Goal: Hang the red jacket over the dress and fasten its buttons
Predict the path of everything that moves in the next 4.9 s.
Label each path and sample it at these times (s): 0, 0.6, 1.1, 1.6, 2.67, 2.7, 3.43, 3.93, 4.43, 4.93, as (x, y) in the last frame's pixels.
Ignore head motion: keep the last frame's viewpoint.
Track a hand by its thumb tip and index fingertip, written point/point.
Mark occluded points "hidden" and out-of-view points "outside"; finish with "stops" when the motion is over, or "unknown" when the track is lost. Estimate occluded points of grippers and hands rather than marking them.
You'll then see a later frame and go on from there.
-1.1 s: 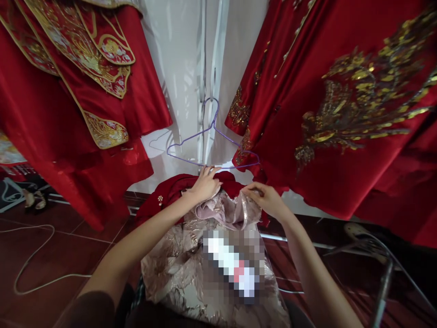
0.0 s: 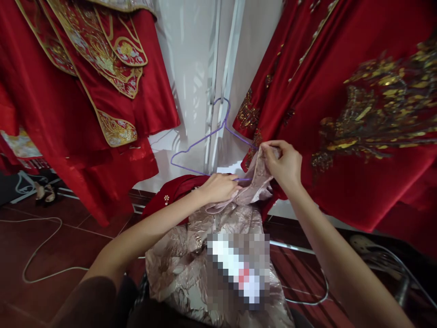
red jacket: (171, 194) (171, 194) (171, 194) (171, 194) (166, 190) (166, 188) (192, 178) (193, 177) (201, 170) (209, 176)
pale pink brocade dress: (210, 251) (216, 242) (217, 241) (218, 240) (222, 240) (222, 240) (210, 260) stops
left hand: (241, 189)/(234, 189) (175, 162)/(177, 165) (177, 157)/(178, 161) (187, 148)/(186, 155) (168, 154)/(169, 156) (169, 150)/(170, 152) (207, 144)/(202, 145) (199, 150)/(191, 152) (196, 152)/(194, 152) (200, 154)/(197, 152)
right hand: (267, 147)/(264, 146) (267, 143)/(267, 144) (267, 143)/(266, 143) (261, 148)/(260, 148) (263, 147)/(262, 150) (263, 147)/(263, 151) (246, 152)/(254, 160) (227, 161)/(235, 159) (285, 156)/(280, 147) (271, 169)/(262, 170)

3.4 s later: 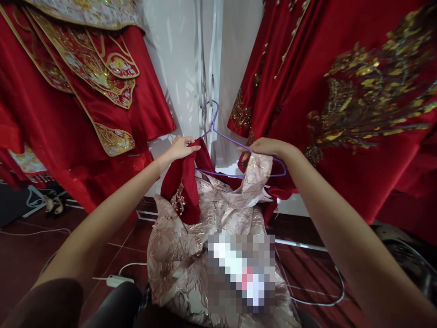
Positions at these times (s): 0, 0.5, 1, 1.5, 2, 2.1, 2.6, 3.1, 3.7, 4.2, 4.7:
red jacket: (183, 182) (185, 181) (194, 173) (201, 179) (206, 182) (207, 181) (211, 183) stops
left hand: (199, 147)/(195, 149) (193, 153)/(186, 156) (190, 155)/(188, 156) (194, 158)/(191, 156) (195, 162)/(192, 158) (199, 167)/(195, 161) (207, 180)/(210, 174) (208, 179)/(205, 176) (209, 183)/(211, 182) (213, 179)/(212, 182) (213, 180)/(211, 184)
right hand: (238, 152)/(248, 159) (221, 162)/(229, 160) (278, 153)/(272, 145) (264, 167)/(256, 168) (213, 179)/(219, 171) (219, 176)/(226, 163) (212, 181)/(214, 177) (215, 181)/(215, 177) (216, 177)/(215, 173) (218, 175)/(214, 169) (216, 179)/(215, 170)

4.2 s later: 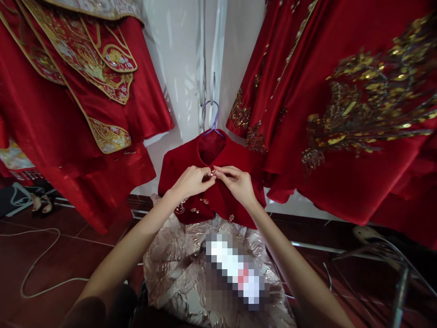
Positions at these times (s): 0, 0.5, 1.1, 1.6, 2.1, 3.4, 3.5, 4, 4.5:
left hand: (213, 178)/(212, 181) (213, 180)/(211, 184) (211, 169)/(217, 174) (204, 178)/(212, 175) (192, 193)/(187, 186) (195, 188)/(194, 183) (195, 189)/(194, 183) (195, 189)/(194, 185) (193, 205)/(193, 197)
right hand: (219, 174)/(214, 169) (217, 179)/(215, 169) (209, 197)/(222, 171) (244, 194)/(238, 181) (228, 201)/(227, 198) (198, 185)/(197, 181) (199, 185)/(198, 181) (199, 185)/(198, 183) (206, 195)/(199, 190)

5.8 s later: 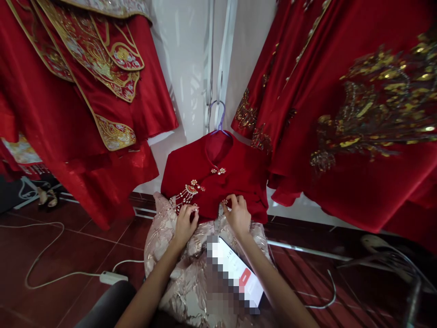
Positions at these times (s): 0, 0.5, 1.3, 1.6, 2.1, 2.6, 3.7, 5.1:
left hand: (197, 214)/(198, 210) (199, 218)/(200, 214) (199, 219)/(200, 213) (199, 218)/(200, 212) (199, 220)/(201, 215) (198, 216)/(199, 213) (201, 217)/(199, 215) (195, 187)/(192, 189)
right hand: (227, 205)/(228, 201) (215, 230)/(217, 223) (204, 214)/(206, 213) (205, 214)/(206, 214) (206, 213)/(205, 213) (216, 208)/(214, 208) (205, 216)/(205, 214) (214, 219)/(216, 218)

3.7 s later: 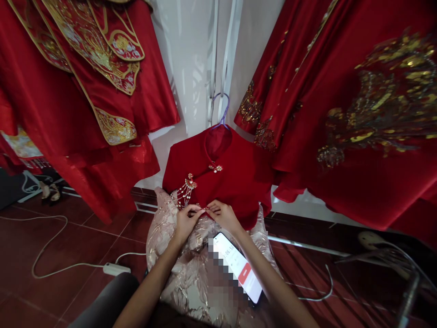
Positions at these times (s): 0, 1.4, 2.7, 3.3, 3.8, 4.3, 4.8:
red jacket: (217, 180) (221, 180) (225, 184) (223, 184) (218, 163) (180, 179) (173, 207)
pale pink brocade dress: (205, 269) (205, 269) (205, 269) (205, 269) (205, 269) (205, 269) (220, 241)
left hand: (203, 212)/(201, 210) (197, 182)/(194, 184) (223, 169)/(226, 167) (221, 166)/(223, 164) (187, 151)/(184, 131) (171, 151)/(172, 150) (185, 151)/(187, 152)
right hand: (207, 211)/(207, 209) (216, 215)/(218, 214) (223, 154)/(224, 146) (220, 153)/(220, 145) (234, 154)/(253, 153) (262, 152)/(266, 165) (267, 148)/(266, 148)

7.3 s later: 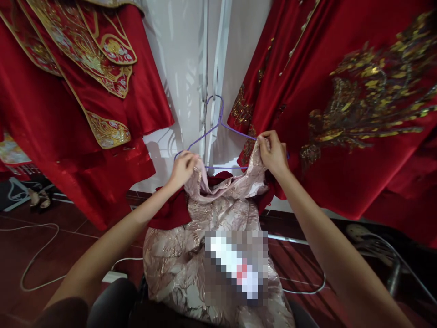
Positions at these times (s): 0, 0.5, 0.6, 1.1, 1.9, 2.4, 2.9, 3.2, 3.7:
red jacket: (171, 211) (171, 211) (171, 211) (171, 211) (179, 180) (182, 177) (187, 176) (195, 172) (212, 177)
left hand: (196, 157)/(198, 161) (165, 163)/(164, 167) (167, 158)/(167, 163) (179, 169)/(164, 150) (187, 131)/(186, 133) (196, 142)/(193, 147) (192, 147)/(187, 149) (194, 150)/(189, 149) (199, 154)/(194, 153)
right hand: (261, 138)/(258, 138) (261, 138)/(259, 138) (260, 139)/(259, 139) (254, 144)/(254, 145) (253, 147)/(252, 147) (239, 150)/(246, 150) unknown

